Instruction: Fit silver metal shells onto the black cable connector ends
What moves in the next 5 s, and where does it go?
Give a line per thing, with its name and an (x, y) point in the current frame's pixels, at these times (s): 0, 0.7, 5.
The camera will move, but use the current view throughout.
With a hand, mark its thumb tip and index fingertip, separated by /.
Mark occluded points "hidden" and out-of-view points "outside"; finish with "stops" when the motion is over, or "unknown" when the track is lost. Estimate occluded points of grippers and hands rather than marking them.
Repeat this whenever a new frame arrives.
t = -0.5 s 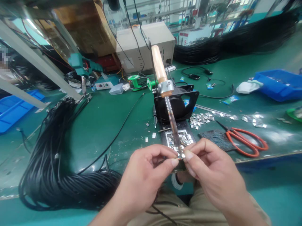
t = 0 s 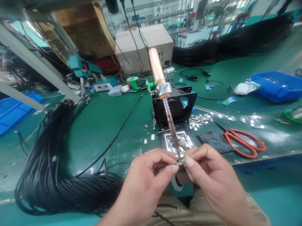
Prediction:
black cable with silver connector: (180, 163) (191, 187) (191, 192)
left hand: (178, 166)/(183, 169) (180, 195)/(190, 198) (178, 194)/(184, 202)
right hand: (186, 157)/(190, 166) (196, 183)/(201, 182) (249, 144)/(242, 139)

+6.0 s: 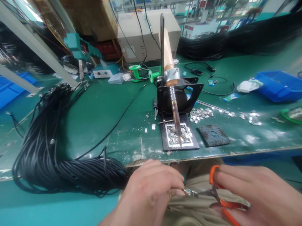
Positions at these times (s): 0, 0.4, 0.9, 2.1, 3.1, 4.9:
black cable with silver connector: (188, 192) (190, 192) (190, 191) (189, 190) (188, 181) (186, 179)
orange-handled scissors: (226, 173) (220, 198) (219, 197) (220, 196) (222, 189) (238, 195)
left hand: (174, 185)/(187, 198) (178, 186)/(188, 199) (175, 185)/(186, 198) (174, 181)/(187, 194) (182, 179)/(184, 186) (176, 186)/(177, 194)

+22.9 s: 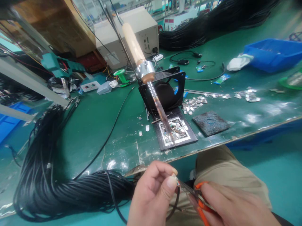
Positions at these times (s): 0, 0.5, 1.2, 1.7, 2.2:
black cable with silver connector: (177, 182) (186, 190) (206, 197) (207, 192) (206, 191)
left hand: (176, 174)/(175, 179) (186, 177)/(187, 184) (210, 213)/(201, 196) (206, 197)/(206, 205) (204, 199)/(205, 207)

